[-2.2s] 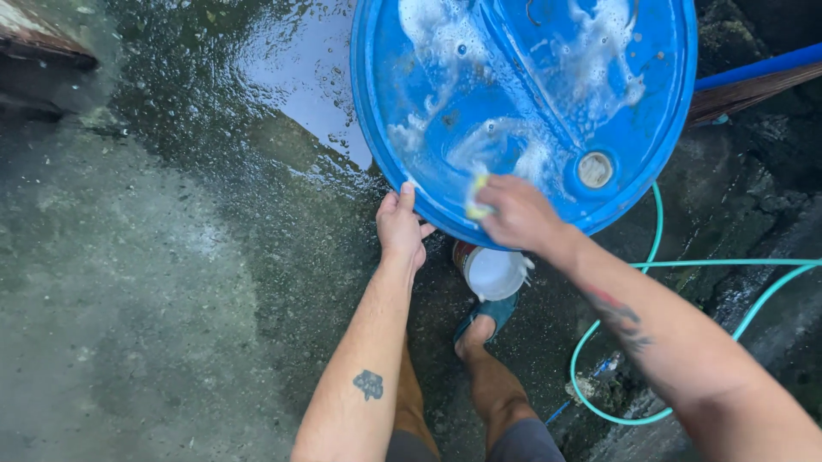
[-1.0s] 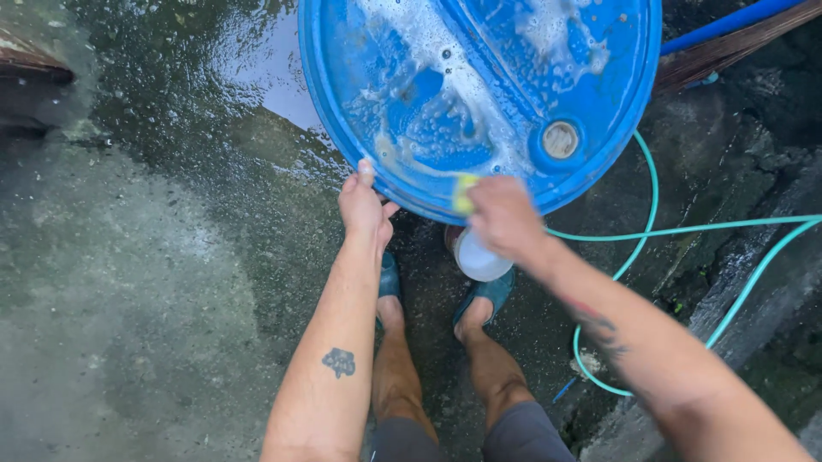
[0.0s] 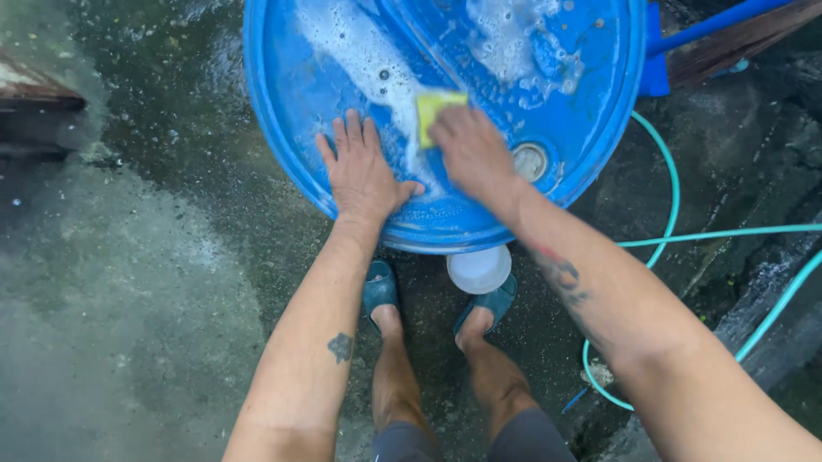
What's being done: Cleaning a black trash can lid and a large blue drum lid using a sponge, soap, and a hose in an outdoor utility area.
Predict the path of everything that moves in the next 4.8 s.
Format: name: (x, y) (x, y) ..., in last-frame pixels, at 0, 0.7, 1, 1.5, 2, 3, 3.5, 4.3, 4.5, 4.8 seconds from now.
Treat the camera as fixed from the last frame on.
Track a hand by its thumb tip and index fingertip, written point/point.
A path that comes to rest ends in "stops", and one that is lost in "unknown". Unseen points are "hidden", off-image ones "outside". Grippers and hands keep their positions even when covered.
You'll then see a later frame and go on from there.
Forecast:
large blue drum lid: (444, 64) (425, 62) (425, 77) (401, 61) (409, 63) (430, 82) (431, 71) outside outside (458, 37)
yellow and green sponge: (441, 117) (396, 124) (406, 79) outside (560, 57) (519, 81) (616, 233) (593, 229) (580, 211) (589, 196)
left hand: (420, 192)/(361, 118) (333, 144)/(287, 96) (260, 109)/(249, 95) (243, 100)/(243, 89) (246, 97)/(247, 85) (253, 96)/(255, 93) (268, 96)/(263, 75) outside outside (314, 86)/(300, 49)
right hand: (446, 152)/(434, 137) (402, 156)/(391, 134) (398, 116)/(395, 93) (479, 7)/outside (575, 56)/(576, 49) (508, 106)/(510, 95) (629, 239)/(632, 230) (602, 238)/(604, 225) (594, 225)/(591, 208) (611, 195)/(596, 173)

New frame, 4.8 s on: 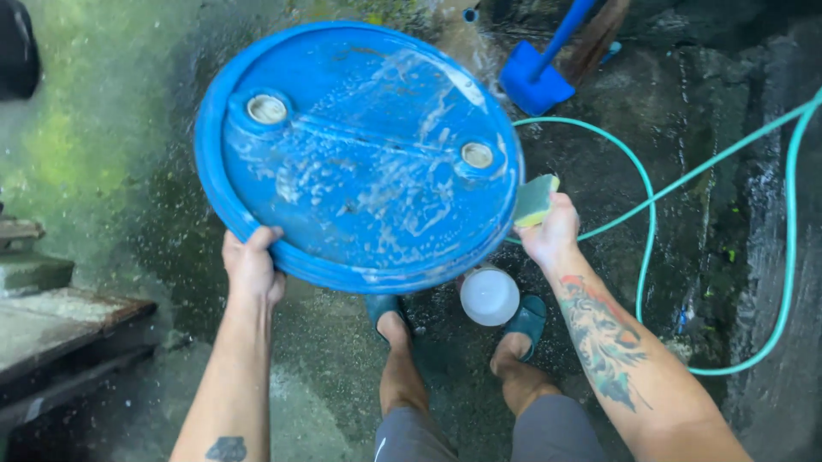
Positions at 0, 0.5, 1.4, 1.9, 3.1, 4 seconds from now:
large blue drum lid: (360, 154) (379, 186) (358, 188) (353, 188) (340, 192) (345, 190)
yellow and green sponge: (534, 201) (529, 219) (353, 281) (351, 278) (314, 319) (330, 219)
left hand: (279, 232)/(262, 214) (324, 299)/(319, 292) (293, 289)/(310, 288) (295, 290)/(312, 289) (261, 301)/(314, 286) (303, 287)/(305, 296)
right hand: (550, 192)/(529, 182) (536, 210)/(529, 204) (365, 294)/(356, 286) (363, 292)/(352, 284) (328, 334)/(311, 325) (341, 239)/(336, 232)

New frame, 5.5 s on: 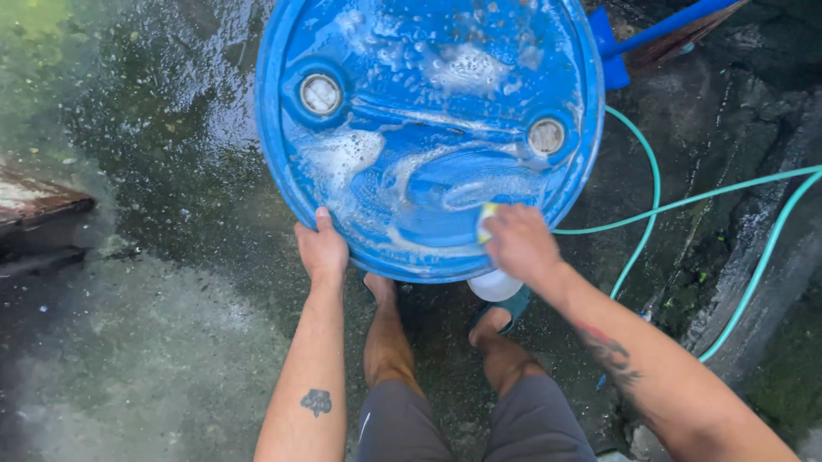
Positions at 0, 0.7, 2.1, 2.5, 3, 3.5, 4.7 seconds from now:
large blue drum lid: (430, 113) (439, 105) (448, 86) (446, 80) (441, 78) (436, 75) (450, 85)
yellow and green sponge: (489, 223) (583, 149) (480, 79) outside outside outside (539, 66)
left hand: (322, 209)/(304, 217) (448, 183)/(414, 101) (452, 171)/(417, 96) (449, 170)/(417, 92) (452, 168)/(418, 93) (447, 165)/(418, 90) (461, 169)/(427, 95)
right hand: (490, 244)/(485, 229) (570, 174)/(578, 158) (484, 92)/(482, 75) (473, 19)/outside outside outside (527, 89)/(524, 76)

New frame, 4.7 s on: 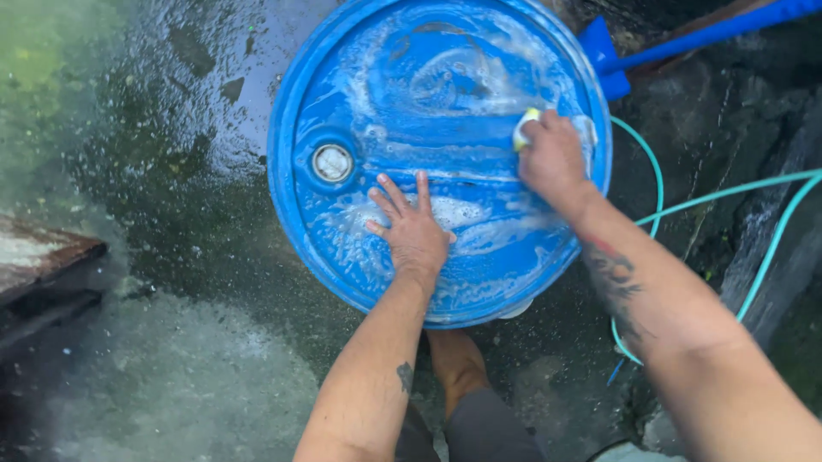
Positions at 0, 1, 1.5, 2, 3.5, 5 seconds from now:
large blue drum lid: (439, 158) (460, 133) (497, 120) (478, 122) (442, 164) (443, 162)
yellow and green sponge: (528, 130) (545, 291) (535, 239) (513, 249) hidden hidden
small white and red bucket: (516, 311) (516, 311) (516, 311) (561, 248) (568, 356) (588, 343)
left hand: (455, 236)/(417, 169) (463, 227)/(425, 154) (469, 194)/(458, 117) (462, 197)/(434, 121) (452, 227)/(420, 160) (451, 226)/(419, 160)
right hand: (517, 152)/(514, 140) (551, 288)/(546, 278) (535, 245)/(540, 238) (511, 255)/(514, 239) (574, 396)/(556, 378) (595, 395)/(568, 374)

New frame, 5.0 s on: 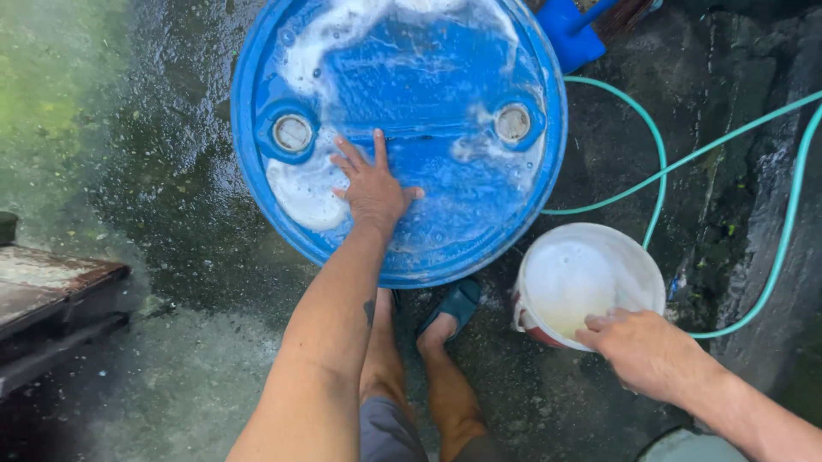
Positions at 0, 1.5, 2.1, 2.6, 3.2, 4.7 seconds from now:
large blue drum lid: (399, 126) (415, 115) (396, 136) (390, 127) (388, 125) (387, 120)
yellow and green sponge: hidden (571, 250) (509, 130) (513, 125) (435, 128) (340, 62)
small white and red bucket: (590, 287) (525, 272) stops
right hand: (615, 353)/(581, 334) (563, 256)/(574, 249) (509, 145)/(506, 142) (512, 133)/(514, 129) (435, 162)/(421, 135) (357, 81)/(340, 69)

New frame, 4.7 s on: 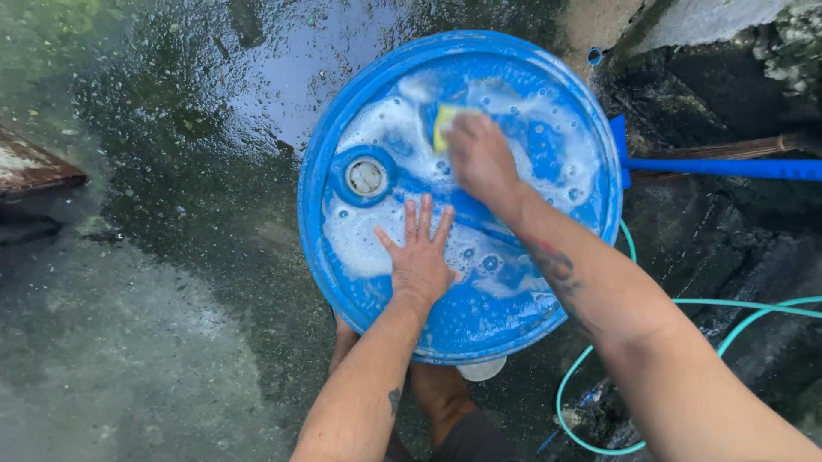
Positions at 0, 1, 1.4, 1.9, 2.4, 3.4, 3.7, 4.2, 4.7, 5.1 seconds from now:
large blue drum lid: (460, 198) (455, 197) (457, 197) (469, 196) (467, 193) (470, 205) (474, 205) (481, 207) (486, 211) (483, 203)
yellow and green sponge: (453, 127) (552, 131) (524, 192) (495, 65) (368, 108) (621, 156) (623, 219) (594, 170) (449, 199) (416, 173)
left hand: (459, 278)/(448, 206) (457, 278)/(448, 206) (459, 279)/(449, 208) (468, 279)/(456, 206) (467, 276)/(459, 207) (466, 284)/(462, 211) (468, 283)/(464, 210) (475, 285)/(460, 213) (427, 254)/(427, 217) (344, 205)/(313, 172)
right hand: (457, 151)/(450, 134) (545, 157)/(542, 151) (526, 210)/(522, 202) (489, 84)/(493, 73) (373, 131)/(367, 119) (609, 176)/(616, 170) (608, 231)/(617, 223) (579, 191)/(583, 181) (455, 216)/(453, 206) (420, 199)/(418, 178)

